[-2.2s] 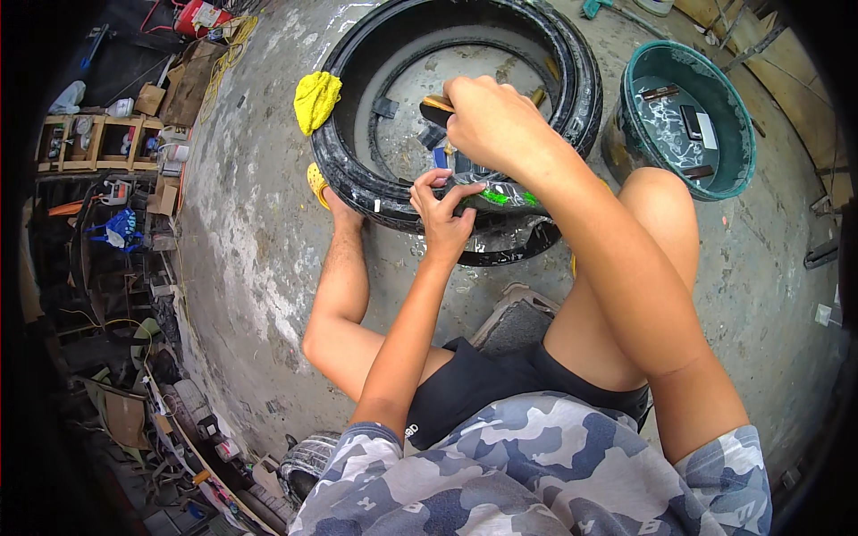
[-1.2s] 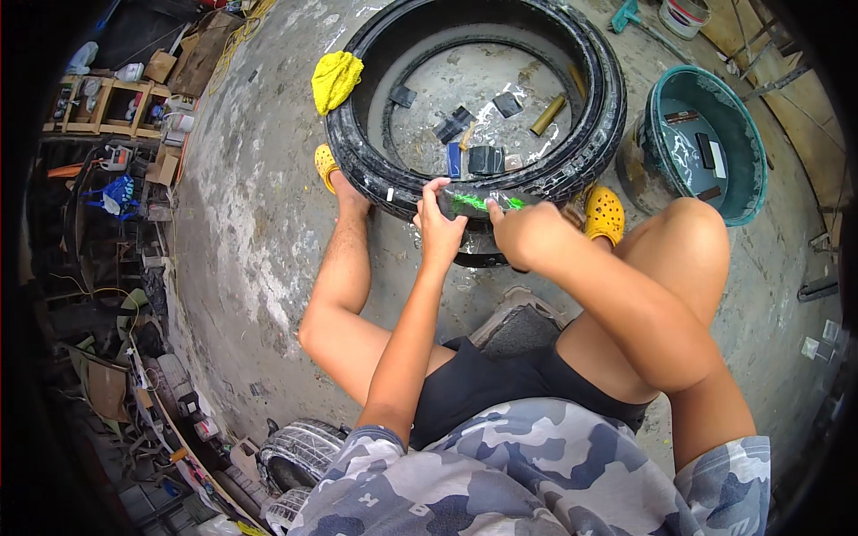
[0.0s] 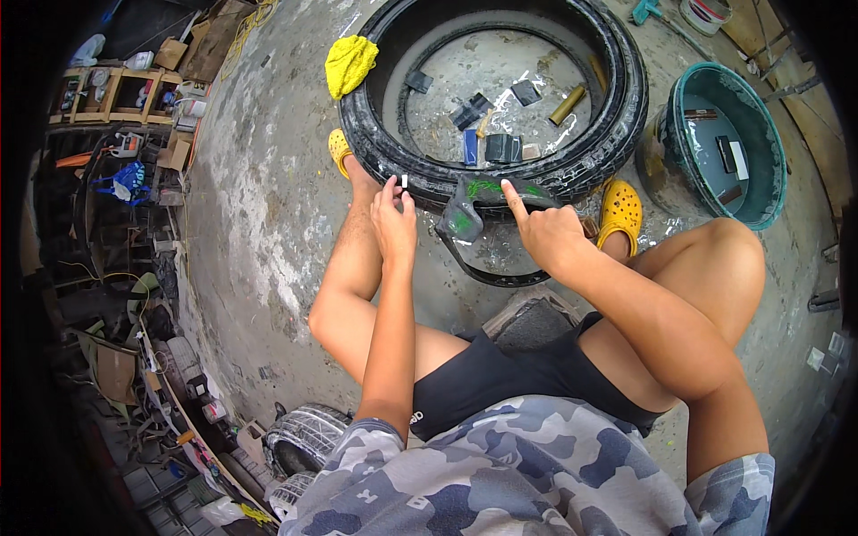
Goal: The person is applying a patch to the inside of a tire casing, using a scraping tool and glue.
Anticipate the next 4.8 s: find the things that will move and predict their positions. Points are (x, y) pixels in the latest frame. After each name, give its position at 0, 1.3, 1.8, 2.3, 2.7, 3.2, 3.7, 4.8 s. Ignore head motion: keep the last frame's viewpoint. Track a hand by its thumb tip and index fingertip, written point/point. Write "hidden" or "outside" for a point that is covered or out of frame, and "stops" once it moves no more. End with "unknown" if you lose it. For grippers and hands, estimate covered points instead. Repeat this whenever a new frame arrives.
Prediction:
left hand: (406, 196)/(395, 178) (410, 194)/(407, 175) (408, 189)/(405, 181) (462, 208)/(474, 176) (459, 204)/(476, 174) (465, 209)/(481, 181) (455, 200)/(475, 177) (438, 176)/(451, 170)

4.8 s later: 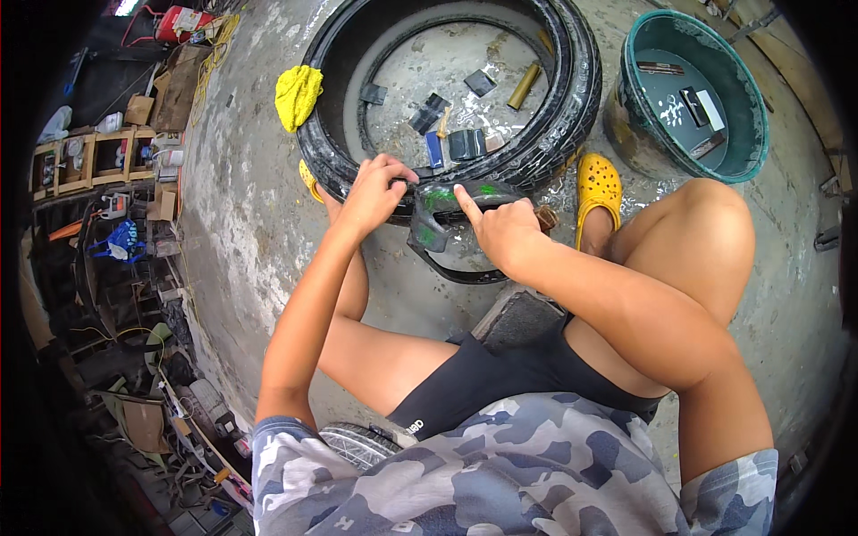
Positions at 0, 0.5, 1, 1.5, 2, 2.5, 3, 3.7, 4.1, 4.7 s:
wooden sanding block wrapped in black sandpaper: (544, 218) (546, 218) (546, 218) (547, 217) (545, 219) (509, 203) (467, 187) (464, 206) (491, 168) (541, 206)
curved black plastic part with green patches: (446, 197) (446, 198) (443, 199) (447, 197) (448, 197) (458, 200) (468, 196) (470, 201) (493, 195) (518, 198)
left hand: (397, 189)/(411, 180) (405, 194)/(421, 183) (390, 200)/(408, 177) (415, 190)/(426, 186) (414, 190)/(413, 172) (453, 215)/(426, 187) (461, 209)/(436, 191) (471, 210)/(445, 191) (489, 203)/(464, 184) (513, 206)/(490, 188)
right hand: (497, 238)/(462, 187) (497, 236)/(464, 185) (496, 231)/(463, 184) (494, 229)/(464, 184) (497, 246)/(465, 187) (511, 233)/(475, 186) (480, 198)/(468, 169) (478, 213)/(454, 185) (491, 175)/(485, 148) (533, 194)/(533, 167)

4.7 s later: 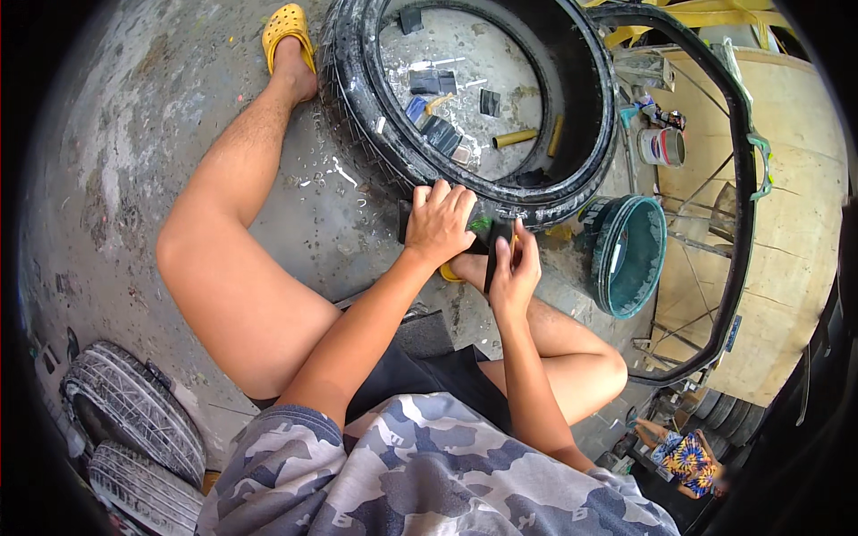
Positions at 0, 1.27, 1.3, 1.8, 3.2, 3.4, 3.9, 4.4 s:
wooden sanding block wrapped in black sandpaper: (500, 249) (497, 242) (495, 229) (495, 259) (492, 244) (490, 218) (487, 212) (494, 242)
right hand: (502, 237)/(516, 218) (498, 230)/(510, 214) (499, 223)/(512, 207) (497, 244)/(510, 225) (488, 238)/(503, 214) (484, 221)/(497, 195) (488, 215)/(501, 189) (493, 233)/(504, 211)

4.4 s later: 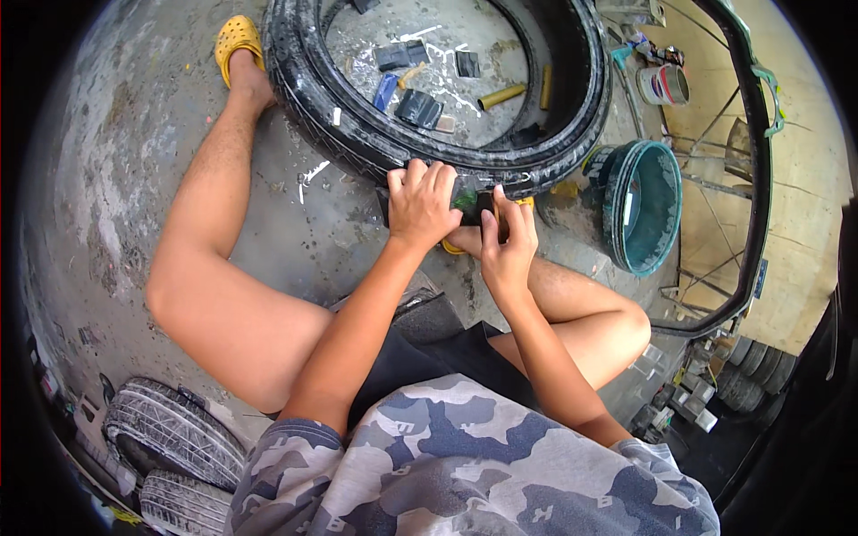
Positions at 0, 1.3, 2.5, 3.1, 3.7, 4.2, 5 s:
wooden sanding block wrapped in black sandpaper: (489, 214) (488, 207) (485, 163) (488, 176) (578, 163) (548, 167) (488, 178)
curved black plastic part with green patches: (466, 201) (468, 197) (472, 196) (469, 197) (467, 199) (470, 205) (447, 194)
left hand: (450, 202)/(448, 178) (455, 206)/(455, 180) (454, 207)/(453, 180) (453, 203)/(451, 177) (453, 211)/(446, 175) (472, 190)/(440, 179) (459, 180)/(429, 171)
right hand: (487, 205)/(495, 179) (489, 187)/(498, 169) (485, 153)/(497, 137) (487, 159)/(496, 142) (587, 129)/(598, 119) (600, 192)/(595, 194) (497, 193)/(500, 181)

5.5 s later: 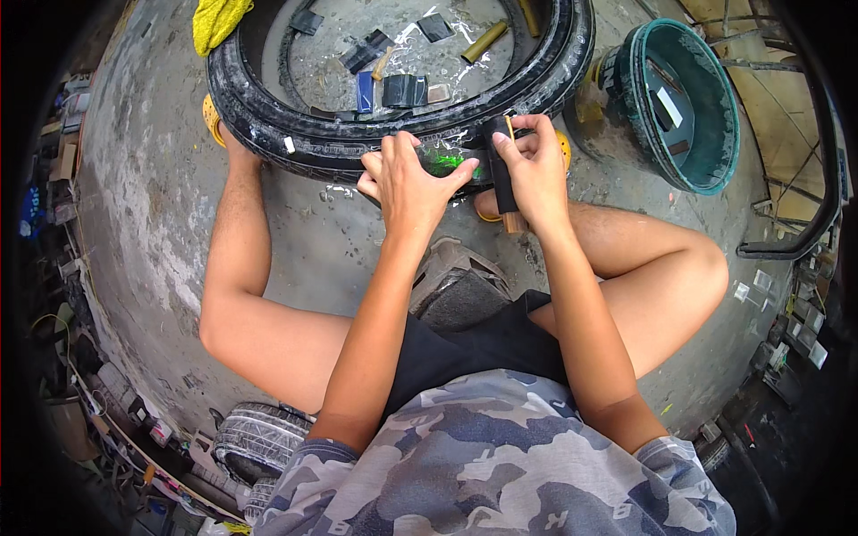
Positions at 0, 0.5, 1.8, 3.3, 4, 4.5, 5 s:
wooden sanding block wrapped in black sandpaper: (504, 172) (485, 166) (487, 155) (491, 136) (472, 135) (493, 170) (476, 159)
curved black plastic part with green patches: (449, 163) (449, 165) (460, 165) (468, 161) (462, 157) (468, 159) (461, 162)
left hand: (470, 164)/(416, 146) (429, 136)/(415, 147) (433, 128)/(431, 149) stops
right hand: (497, 138)/(513, 126) (475, 165)/(481, 140) (476, 143)/(475, 123) (484, 113)/(492, 100) (471, 132)/(473, 116) (479, 157)/(477, 138) (474, 148)/(476, 131)

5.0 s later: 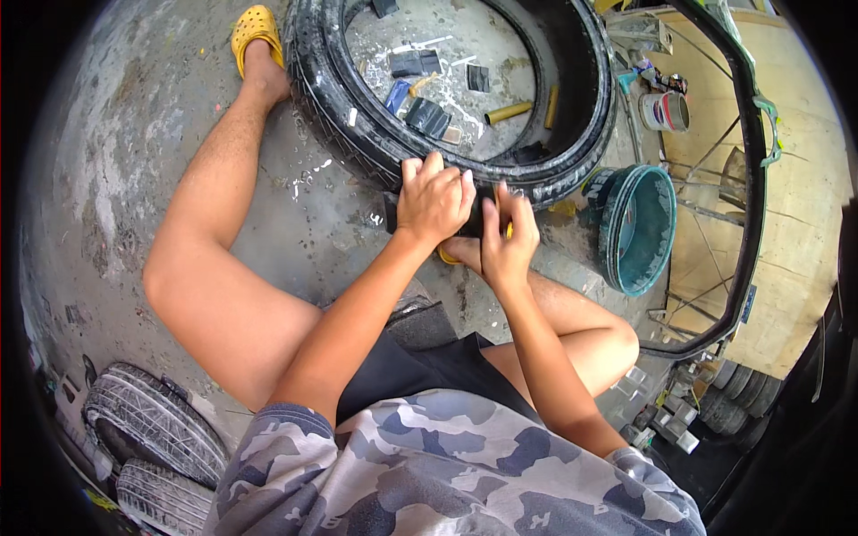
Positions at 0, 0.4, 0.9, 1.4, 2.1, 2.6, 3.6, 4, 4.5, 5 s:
wooden sanding block wrapped in black sandpaper: (491, 214) (497, 231) (488, 190) (492, 244) (492, 224) (492, 196) (519, 236) (495, 223) (480, 209) (479, 201)
right hand: (493, 205)/(501, 193) (493, 215)/(502, 202) (489, 191)/(498, 183) (492, 211)/(502, 204) (494, 194)/(504, 191) (492, 180)/(504, 177) (527, 211)/(540, 194) (490, 226)/(504, 194) (486, 212)/(502, 181) (485, 203)/(503, 172)

